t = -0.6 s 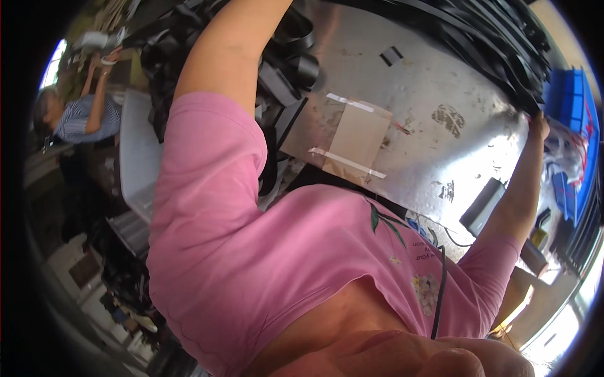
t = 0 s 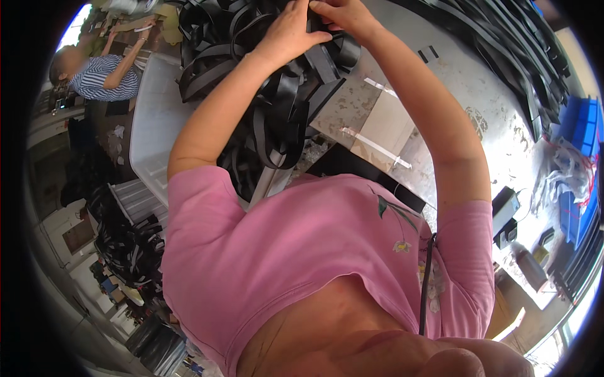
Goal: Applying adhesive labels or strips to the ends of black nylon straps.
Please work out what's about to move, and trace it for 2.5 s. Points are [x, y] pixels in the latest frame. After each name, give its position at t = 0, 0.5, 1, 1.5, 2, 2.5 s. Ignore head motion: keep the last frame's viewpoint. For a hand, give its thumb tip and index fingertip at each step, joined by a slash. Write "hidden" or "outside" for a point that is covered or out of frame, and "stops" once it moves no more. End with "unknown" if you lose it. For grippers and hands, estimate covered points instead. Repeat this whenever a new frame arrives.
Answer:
black nylon strap: [328, 55] [346, 49] [501, 138] [505, 157] [472, 125] [470, 152]
left hand: [323, 30]/outside [329, 38]/[325, 0] [308, 38]/[319, 9] [484, 131]/[489, 104] [418, 58]/[411, 53] [420, 115]/[425, 97]
right hand: [312, 7]/[320, 10] outside [535, 137]/[532, 124] [532, 166]/[537, 148] [524, 168]/[523, 163] [509, 168]/[507, 163]

